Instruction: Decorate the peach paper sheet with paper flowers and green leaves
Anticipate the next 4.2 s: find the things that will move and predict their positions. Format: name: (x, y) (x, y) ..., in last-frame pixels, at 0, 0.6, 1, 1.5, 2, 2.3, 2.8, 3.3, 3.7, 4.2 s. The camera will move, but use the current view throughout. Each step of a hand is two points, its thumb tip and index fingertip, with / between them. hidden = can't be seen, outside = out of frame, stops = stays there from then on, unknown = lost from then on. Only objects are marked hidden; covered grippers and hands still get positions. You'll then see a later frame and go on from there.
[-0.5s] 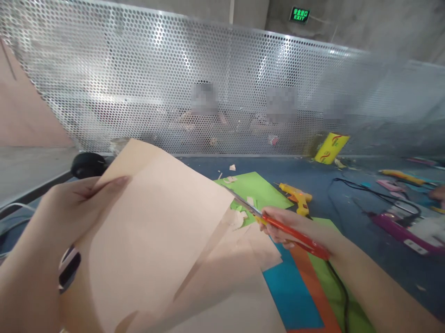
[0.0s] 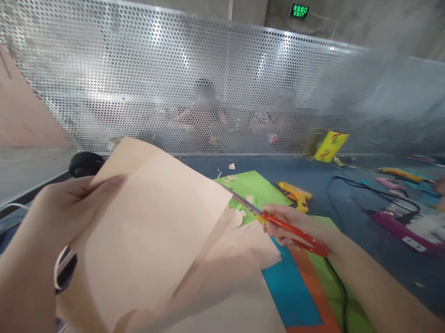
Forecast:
peach paper sheet with cutouts: (144, 235) (145, 237) (146, 237) (147, 238) (151, 239) (155, 242) (156, 242) (159, 242) stops
left hand: (123, 183)/(121, 191) (127, 184)/(122, 194) (129, 185)/(124, 192) (131, 186)/(127, 193) (135, 185)/(132, 193) (136, 186)/(132, 192) (137, 186)/(133, 189) (138, 188)/(133, 190) (140, 186)/(137, 190) (144, 186)/(140, 189)
right hand: (261, 209)/(271, 230) (259, 226)/(271, 229) (261, 219)/(271, 232) (258, 219)/(268, 232) (259, 219)/(266, 230) (258, 216)/(267, 232) (257, 217)/(268, 233) (256, 217)/(264, 232) (257, 218)/(264, 234) (256, 214)/(266, 234)

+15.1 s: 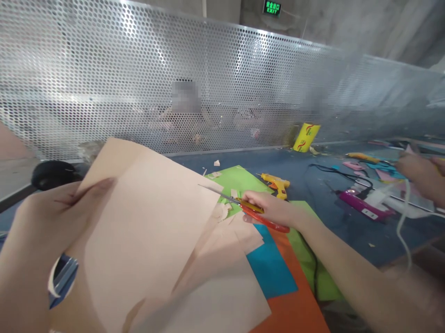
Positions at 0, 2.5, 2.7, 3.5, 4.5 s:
peach paper sheet with cutouts: (136, 234) (148, 234) (148, 234) hidden (163, 237)
left hand: (111, 193)/(100, 191) (122, 188)/(118, 192) (121, 189)/(119, 191) unknown

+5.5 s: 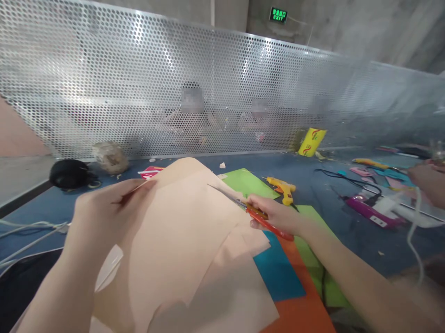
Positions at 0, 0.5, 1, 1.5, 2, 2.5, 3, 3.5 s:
peach paper sheet with cutouts: (177, 240) (175, 238) (178, 241) (182, 245) (184, 247) (176, 241) (167, 235) (168, 144)
red and yellow handled scissors: (251, 209) (251, 207) (250, 208) (249, 209) (248, 209) (256, 189) (212, 171) hidden
left hand: (147, 187)/(148, 187) (145, 188)/(144, 186) (149, 188)/(149, 184) (155, 190)/(157, 187) (159, 191)/(160, 190) unknown
right hand: (246, 225)/(252, 215) (246, 224)/(252, 214) (244, 223)/(252, 215) (243, 225)/(251, 215) (243, 226)/(251, 216) (246, 204)/(254, 195) (199, 187)/(214, 173) unknown

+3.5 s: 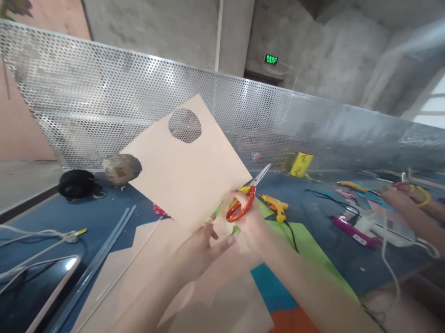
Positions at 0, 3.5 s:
peach paper sheet with cutouts: (185, 165) (208, 201)
left hand: (232, 234)/(222, 234) (219, 215)/(209, 217)

